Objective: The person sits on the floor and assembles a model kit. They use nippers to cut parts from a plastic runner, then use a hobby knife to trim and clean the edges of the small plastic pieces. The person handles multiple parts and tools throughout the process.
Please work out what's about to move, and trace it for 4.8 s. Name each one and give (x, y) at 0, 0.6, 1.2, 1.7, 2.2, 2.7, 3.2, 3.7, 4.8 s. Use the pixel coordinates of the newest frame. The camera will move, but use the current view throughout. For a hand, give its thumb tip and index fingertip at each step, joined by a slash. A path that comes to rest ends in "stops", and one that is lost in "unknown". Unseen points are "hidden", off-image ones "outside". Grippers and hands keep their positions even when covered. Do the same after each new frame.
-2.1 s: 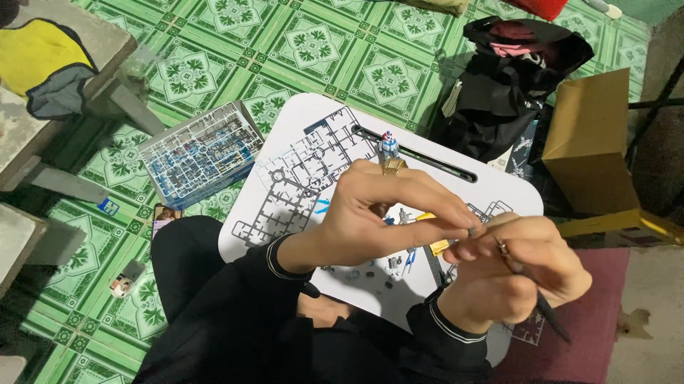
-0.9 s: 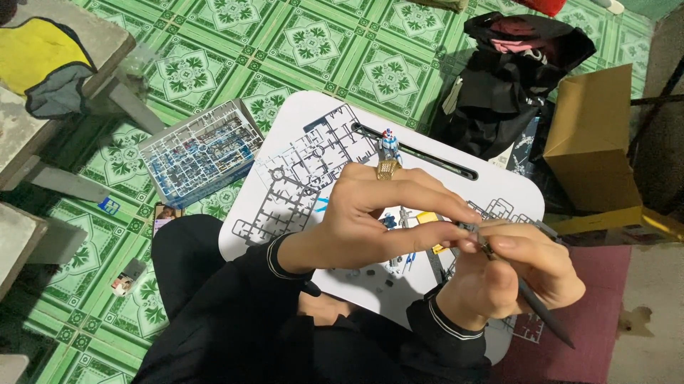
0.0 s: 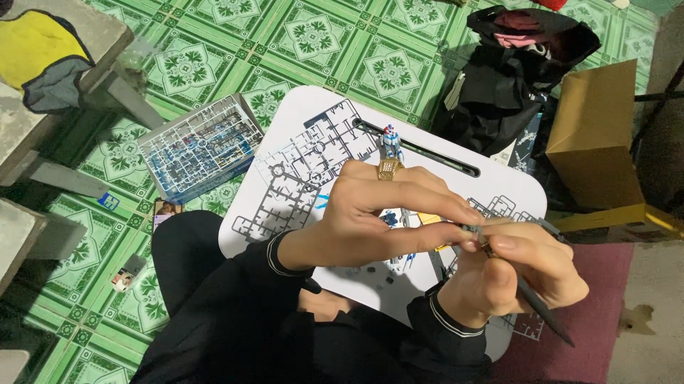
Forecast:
right hand: (498, 265)/(507, 245) (501, 268)/(505, 246) (501, 260)/(508, 246) (498, 263)/(505, 245) (498, 262)/(505, 244) (501, 270)/(505, 252) (497, 265)/(504, 249) (499, 268)/(500, 250) (519, 280)/(520, 261)

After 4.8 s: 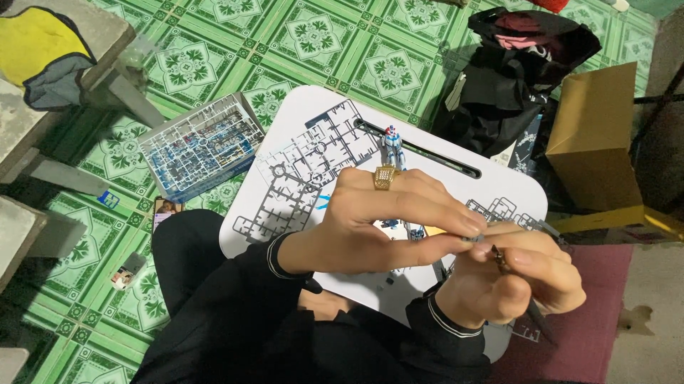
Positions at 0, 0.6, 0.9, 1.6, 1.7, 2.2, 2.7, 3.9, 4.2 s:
black hobby knife: (524, 292) (514, 303) (523, 293) (524, 294) (524, 294) (520, 295) (512, 293) (503, 289) (503, 289)
small grey plastic model part: (476, 239) (472, 235) (474, 230) (468, 227) (468, 226) (470, 230) (471, 234) (468, 229) (467, 229)
left hand: (462, 255)/(466, 231) (456, 246)/(463, 228) (459, 240)/(464, 221) (457, 241)/(465, 218) (458, 239)/(465, 218) (457, 243)/(463, 219) (458, 248)/(464, 227) (449, 241)/(458, 223) (449, 242)/(459, 223)
right hand: (519, 282)/(520, 263) (528, 313)/(517, 265) (528, 291)/(529, 255) (524, 276)/(532, 248) (525, 278)/(533, 246) (513, 273)/(515, 253) (500, 279)/(503, 253) (489, 265)/(495, 247) (491, 266)/(494, 245)

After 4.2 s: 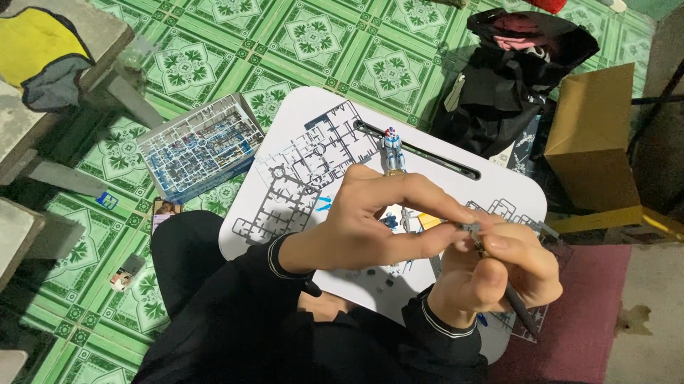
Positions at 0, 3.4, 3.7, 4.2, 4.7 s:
black hobby knife: (507, 288) hidden (579, 287) (546, 318) (542, 317)
small grey plastic model part: (470, 227) hidden (466, 208) (494, 242) (497, 249)
left hand: (452, 240)/(462, 221) (408, 241)/(421, 229) (453, 215)/(461, 202) (474, 247)/(482, 239) (483, 256)/(490, 248)
right hand: (495, 265)/(498, 243) (570, 251)/(536, 215) (567, 237)/(574, 227) (532, 288)/(539, 269) (528, 289)/(536, 270)

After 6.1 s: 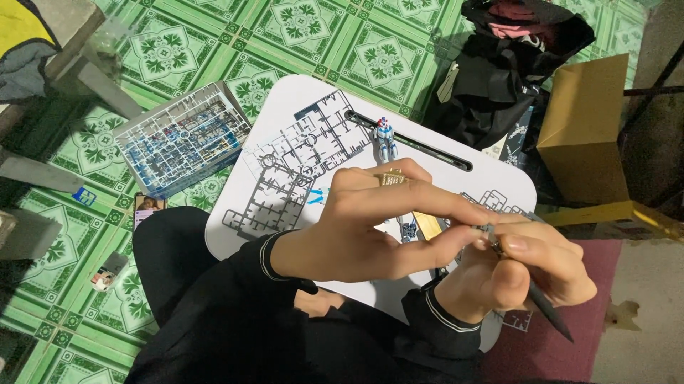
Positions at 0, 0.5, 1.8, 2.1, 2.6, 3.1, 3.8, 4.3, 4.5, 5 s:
left hand: (459, 237)/(475, 220) (462, 234)/(471, 215) (462, 239)/(476, 225) (476, 245)/(475, 222) (474, 247)/(475, 226) (471, 240)/(471, 230) (469, 241)/(475, 229) (467, 242)/(472, 235) stops
right hand: (520, 271)/(524, 247) (518, 261)/(516, 242) (510, 273)/(517, 258) (526, 276)/(523, 253) (519, 267)/(519, 246) (509, 259)/(513, 243) (517, 281)/(519, 261) (511, 278)/(512, 254) (507, 274)/(512, 253) (511, 273)/(516, 253)

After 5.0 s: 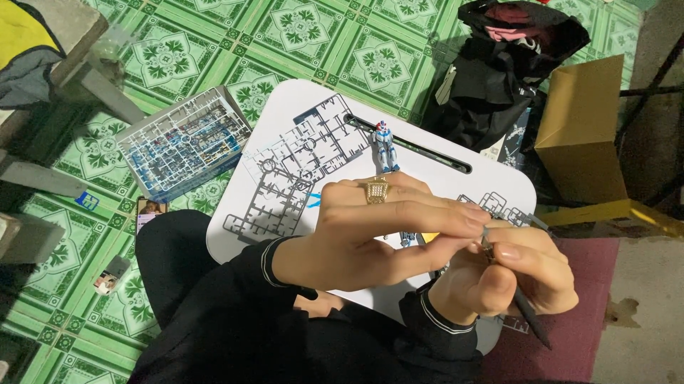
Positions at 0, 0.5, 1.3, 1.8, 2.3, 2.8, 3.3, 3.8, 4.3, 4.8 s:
black hobby knife: (515, 291) (516, 289) (541, 288) (524, 284) (522, 283) (522, 286) (521, 285) (508, 285) (524, 289) (519, 286)
small grey plastic model part: (484, 231) (484, 234) (487, 234) (489, 238) (481, 242) (477, 246) (481, 241) (474, 228) (483, 226) (488, 227)
left hand: (463, 243)/(468, 236) (464, 245)/(472, 235) (458, 243)/(472, 234) (470, 248)/(480, 234) (467, 250)/(480, 227) (468, 266)/(469, 247) (467, 258)/(475, 235) (472, 253)/(479, 218) (469, 246)/(472, 226) (469, 248)/(474, 222)
right hand: (507, 275)/(511, 255) (503, 272)/(506, 255) (568, 287)/(544, 250) (493, 244)/(520, 243) (494, 249)/(513, 238) (488, 251)/(515, 240) (487, 248)/(515, 245) (478, 252)/(508, 242) (512, 264)/(523, 242) (502, 266)/(509, 244)

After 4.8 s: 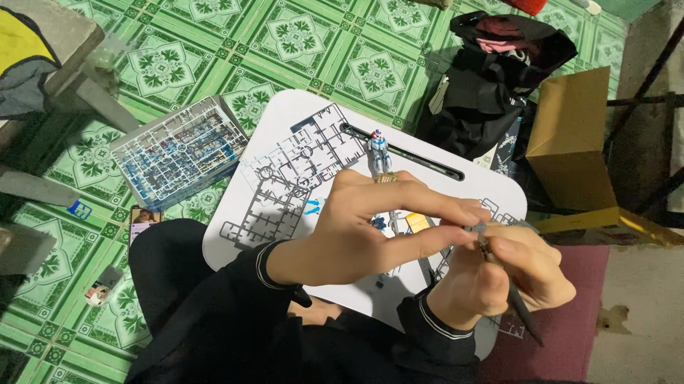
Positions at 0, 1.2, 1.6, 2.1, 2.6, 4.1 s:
black hobby knife: (509, 287) (496, 290) (500, 288) (517, 290) (509, 286) (493, 291)
left hand: (459, 250)/(464, 224) (451, 252)/(454, 229) (455, 255)/(456, 233) (455, 252)/(456, 230) (461, 243)/(464, 225) (450, 237)/(458, 218)
right hand: (492, 268)/(499, 246) (479, 267)/(489, 249) (482, 268)/(489, 248) (517, 275)/(522, 250) (506, 264)/(510, 243) (487, 268)/(492, 252)

